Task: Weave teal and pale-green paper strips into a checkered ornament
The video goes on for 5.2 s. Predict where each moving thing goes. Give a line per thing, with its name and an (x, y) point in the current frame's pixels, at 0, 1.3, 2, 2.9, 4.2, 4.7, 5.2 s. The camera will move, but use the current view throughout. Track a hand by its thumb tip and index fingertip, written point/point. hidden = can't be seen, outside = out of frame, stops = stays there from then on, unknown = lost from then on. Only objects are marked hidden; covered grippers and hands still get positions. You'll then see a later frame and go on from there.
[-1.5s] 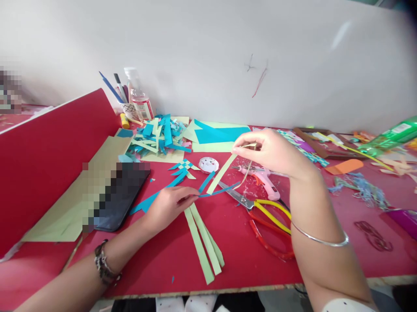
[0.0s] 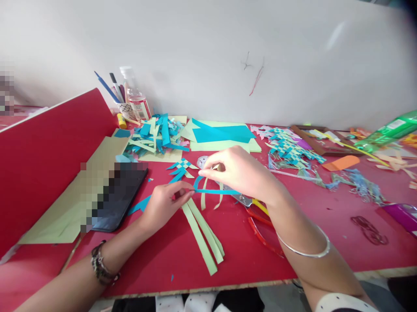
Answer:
woven bunch of pale-green and teal strips: (197, 223) (196, 218) (191, 188) (198, 175) stops
folded pale-green paper strip: (212, 174) (226, 163) (205, 171) (210, 149) (218, 184) (215, 181) (214, 182)
left hand: (191, 193)/(192, 192) (189, 190)/(189, 191) (187, 172)/(186, 171) (189, 148)/(189, 149) (188, 154)/(179, 145) (186, 154)/(183, 144) (186, 154)/(183, 147)
right hand: (199, 171)/(209, 180) (219, 158)/(208, 153) (206, 176)/(188, 165) (204, 154)/(210, 165) (193, 159)/(199, 173) (192, 160)/(208, 168) (191, 159)/(202, 170)

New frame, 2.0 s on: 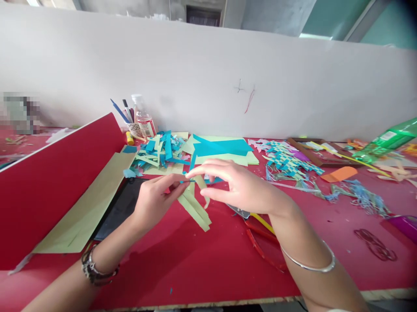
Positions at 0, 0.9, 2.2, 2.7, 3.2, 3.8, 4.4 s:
woven bunch of pale-green and teal strips: (191, 199) (197, 187) (196, 189) (197, 190) (199, 189) (197, 186) (199, 207)
folded pale-green paper strip: (201, 184) (206, 164) (215, 195) (212, 193) (212, 194) hidden hidden
left hand: (187, 184)/(187, 184) (189, 163)/(189, 164) (188, 169)/(181, 160) (187, 168)/(184, 160) (187, 168)/(184, 162) (185, 168)/(183, 163) (185, 200)/(187, 187)
right hand: (202, 188)/(187, 179) (201, 169)/(207, 178) (193, 173)/(198, 186) (192, 173)/(206, 181) (191, 172)/(201, 183) (189, 169)/(191, 179) (185, 195)/(193, 203)

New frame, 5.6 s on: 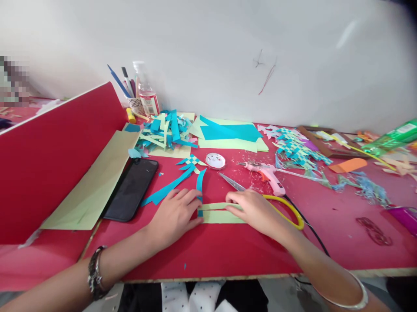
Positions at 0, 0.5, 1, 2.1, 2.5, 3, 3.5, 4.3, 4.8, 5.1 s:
woven bunch of pale-green and teal strips: (214, 214) (209, 213) (203, 214) stops
folded pale-green paper strip: (217, 206) (218, 203) (207, 205) hidden hidden hidden hidden hidden hidden hidden
left hand: (200, 217)/(201, 209) (192, 217)/(197, 207) (190, 218)/(197, 211) (199, 211)/(193, 215) (194, 208)/(190, 218) (192, 205)/(194, 208) unknown
right hand: (228, 205)/(229, 207) (235, 200)/(234, 202) (215, 222)/(212, 219) (213, 191)/(208, 196) (212, 205)/(212, 198) (215, 201)/(212, 204) (210, 229)/(206, 218) (215, 204)/(213, 203) (216, 219)/(212, 210) (221, 208)/(216, 212)

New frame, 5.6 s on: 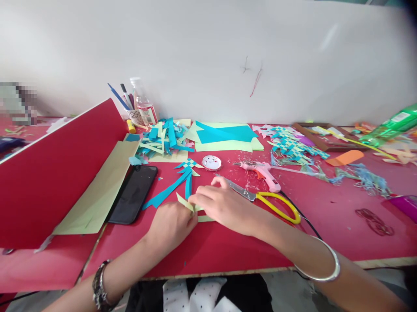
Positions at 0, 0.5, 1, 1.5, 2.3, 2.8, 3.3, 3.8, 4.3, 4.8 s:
long teal paper strip: (167, 191) (167, 191) (167, 191) (167, 191) (167, 191) (167, 191) (167, 191) (167, 184) (166, 169) (203, 155)
left hand: (190, 211)/(185, 216) (192, 208)/(188, 213) (193, 208)/(185, 217) (195, 210)/(188, 213) (192, 204)/(182, 214) stops
right hand: (204, 200)/(193, 202) (220, 220)/(215, 206) (218, 219)/(212, 208) (212, 205)/(210, 210) (214, 203)/(211, 202) (203, 193)/(201, 197) (182, 178)/(176, 175) (185, 176)/(182, 175) (184, 160)/(181, 161) (211, 156)/(213, 165)

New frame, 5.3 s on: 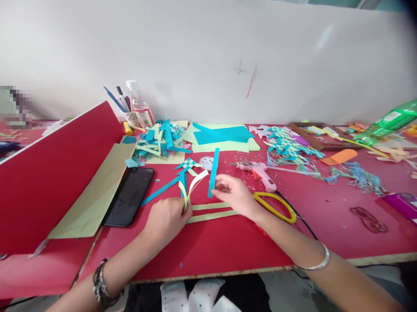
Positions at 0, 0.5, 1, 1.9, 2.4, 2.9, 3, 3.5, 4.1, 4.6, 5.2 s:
long teal paper strip: (214, 172) (201, 200) (204, 226) (196, 234) stops
left hand: (188, 203)/(178, 215) (188, 205)/(177, 217) (186, 204)/(177, 216) (193, 209)/(181, 219) (183, 218)/(191, 210) (185, 220)/(189, 218) (185, 220)/(189, 218) (186, 219)/(190, 210) stops
right hand: (212, 192)/(210, 185) (203, 223)/(195, 223) (203, 233)/(191, 231) (198, 229)/(193, 231) (199, 231)/(200, 237) (197, 231)/(200, 235) (198, 230)/(200, 234) (202, 229)/(198, 228) (206, 215)/(204, 207) (206, 211)/(204, 211) (210, 212)/(209, 213)

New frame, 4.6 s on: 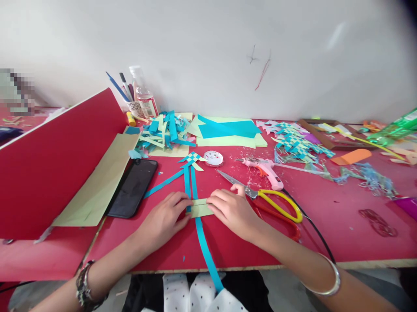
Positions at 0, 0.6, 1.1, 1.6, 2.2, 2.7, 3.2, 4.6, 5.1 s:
long teal paper strip: (199, 228) (199, 228) (199, 228) (199, 228) (199, 228) (199, 228) (199, 228) (196, 187) (193, 185)
left hand: (188, 213)/(195, 206) (188, 212)/(194, 206) (188, 213)/(194, 207) (189, 211)/(194, 205) (190, 212)/(194, 204) (187, 213)/(193, 203) (193, 203)/(195, 207) (196, 219)/(192, 207) (188, 214)/(190, 206)
right hand: (210, 206)/(208, 205) (214, 207)/(213, 207) (210, 204)/(216, 211) (206, 202)/(212, 207) (203, 203)/(212, 207) (197, 198)/(208, 203) (194, 210)/(186, 211) (201, 221)/(198, 206) (198, 218)/(195, 205)

